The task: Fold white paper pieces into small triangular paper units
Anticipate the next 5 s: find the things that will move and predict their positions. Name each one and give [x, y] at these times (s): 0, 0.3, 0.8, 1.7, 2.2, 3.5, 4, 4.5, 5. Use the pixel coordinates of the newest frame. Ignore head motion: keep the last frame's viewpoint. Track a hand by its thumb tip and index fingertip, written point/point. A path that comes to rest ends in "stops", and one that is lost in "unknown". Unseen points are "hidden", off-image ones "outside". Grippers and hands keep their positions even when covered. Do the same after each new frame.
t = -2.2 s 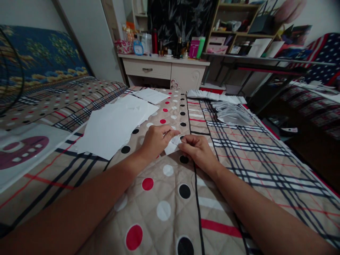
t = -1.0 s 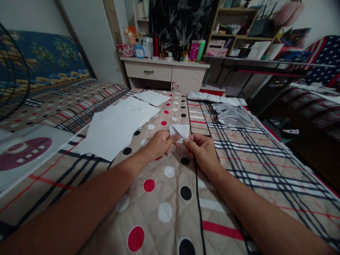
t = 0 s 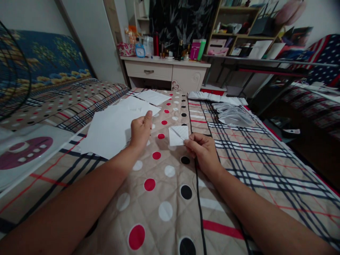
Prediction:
small folded white paper boat: [178, 135] [180, 128] [179, 133] [180, 141] [181, 140] [182, 141] [181, 136] [178, 136] [178, 137]
left hand: [153, 111]/[153, 128] [190, 140]/[182, 136] [176, 128]/[176, 133] [181, 138]/[180, 139] [181, 138]/[183, 139] [173, 139]/[177, 137] [174, 142]/[171, 139] [173, 143]/[170, 142] [176, 145]/[173, 141]
right hand: [185, 141]/[191, 148] [184, 137]/[187, 144] [180, 141]/[185, 146] [185, 139]/[184, 139] [187, 140]/[185, 139] [191, 137]/[187, 137] [197, 135]/[194, 136] [182, 147]/[182, 141] [183, 144]/[184, 145]

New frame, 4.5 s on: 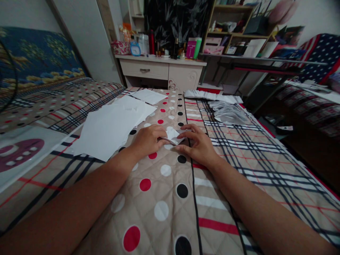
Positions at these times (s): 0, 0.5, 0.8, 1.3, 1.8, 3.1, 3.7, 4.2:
small folded white paper boat: [173, 135] [174, 136] [176, 137] [178, 138] [178, 138] [181, 130] [176, 130] [190, 126]
left hand: [169, 142]/[165, 141] [172, 144]/[168, 140] [172, 142]/[168, 141] [175, 140]/[170, 139] [173, 135]/[167, 130] [178, 140]/[173, 129] [180, 129]/[177, 144] [144, 113]/[143, 121]
right hand: [177, 146]/[178, 139] [179, 143]/[180, 144] [176, 144]/[183, 143] [178, 140]/[188, 142] [181, 138]/[189, 134] [186, 130]/[186, 139] [177, 135]/[182, 149] [190, 130]/[193, 139]

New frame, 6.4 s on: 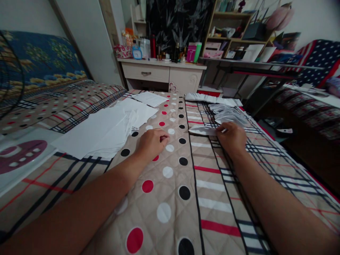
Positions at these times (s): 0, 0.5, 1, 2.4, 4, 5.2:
small folded white paper boat: [203, 131] [228, 124] [232, 124] stops
white sheet with large black characters: hidden hidden hidden [115, 125] [174, 144] [207, 123]
left hand: [168, 138]/[169, 138] [167, 138]/[169, 139] [168, 139]/[170, 138] [108, 129]/[108, 129] [159, 135]/[157, 127] [158, 135]/[162, 129]
right hand: [219, 132]/[218, 131] [244, 129]/[241, 127] [242, 127]/[246, 122] [182, 142]/[180, 142] [194, 184]/[202, 183] [220, 125]/[218, 127]

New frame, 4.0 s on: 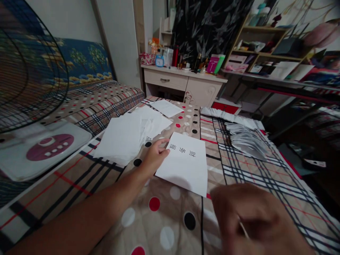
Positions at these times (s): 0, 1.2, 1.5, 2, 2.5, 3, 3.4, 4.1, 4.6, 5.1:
white sheet with large black characters: [184, 162] [222, 147] [212, 148] [202, 153] [188, 155] [181, 162] [186, 167] [186, 161] [182, 165] [183, 166]
white sheet with printed table: hidden [184, 166] [148, 131] [126, 138] stops
left hand: [171, 151]/[169, 141] [170, 150]/[174, 145] [135, 119]/[135, 112] [123, 137]/[123, 129] [181, 165]/[196, 155] [172, 177]/[175, 174] [171, 163]/[168, 164] [171, 156]/[169, 158] stops
right hand: [203, 222]/[210, 221] [236, 153]/[234, 154] [234, 154]/[233, 153] [227, 156]/[236, 150] [220, 163]/[217, 153] [198, 178]/[197, 182] [197, 169]/[203, 171] [200, 162]/[208, 166] [203, 161]/[206, 164] [205, 161]/[205, 160]

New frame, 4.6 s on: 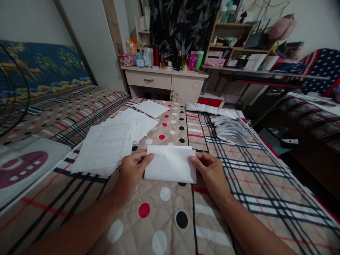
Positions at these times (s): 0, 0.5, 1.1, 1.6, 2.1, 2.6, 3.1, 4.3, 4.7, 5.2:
white sheet with large black characters: [170, 164] [171, 165] [173, 165] [173, 166] [173, 165] [172, 167] [174, 169] [175, 171] [176, 170] [172, 172]
left hand: [154, 155]/[154, 160] [155, 157]/[155, 161] [153, 157]/[153, 160] [152, 157]/[152, 160] [153, 157]/[151, 159] [153, 156]/[149, 161] [157, 157]/[150, 153] [163, 183]/[166, 163] [162, 175]/[165, 166] [163, 182]/[167, 162]
right hand: [189, 157]/[193, 159] [191, 156]/[192, 155] [194, 155]/[197, 164] [194, 154]/[198, 166] [194, 155]/[198, 167] [194, 155]/[201, 169] [191, 155]/[194, 164] [190, 158]/[194, 163] [113, 246]/[148, 164] [166, 229]/[178, 174]

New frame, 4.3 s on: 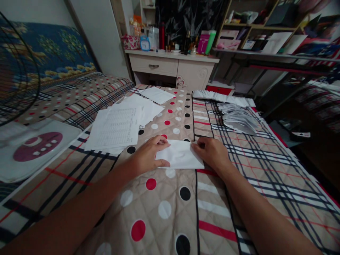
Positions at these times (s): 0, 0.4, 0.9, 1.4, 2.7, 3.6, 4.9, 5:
white sheet with large black characters: [180, 154] [181, 153] [177, 154] [177, 154] [182, 155] [181, 156] [180, 138] [181, 142]
left hand: [168, 164]/[172, 146] [168, 156]/[170, 149] [168, 163]/[172, 145] [161, 181]/[174, 169] [178, 157]/[177, 136] [183, 170]/[177, 140] [172, 145]/[176, 145] [173, 146]/[173, 148]
right hand: [195, 143]/[199, 148] [126, 205]/[156, 142] [171, 200]/[184, 155] [176, 196]/[186, 156] [135, 184]/[156, 138] [188, 147]/[194, 131] [196, 144]/[195, 145] [194, 145]/[197, 153]

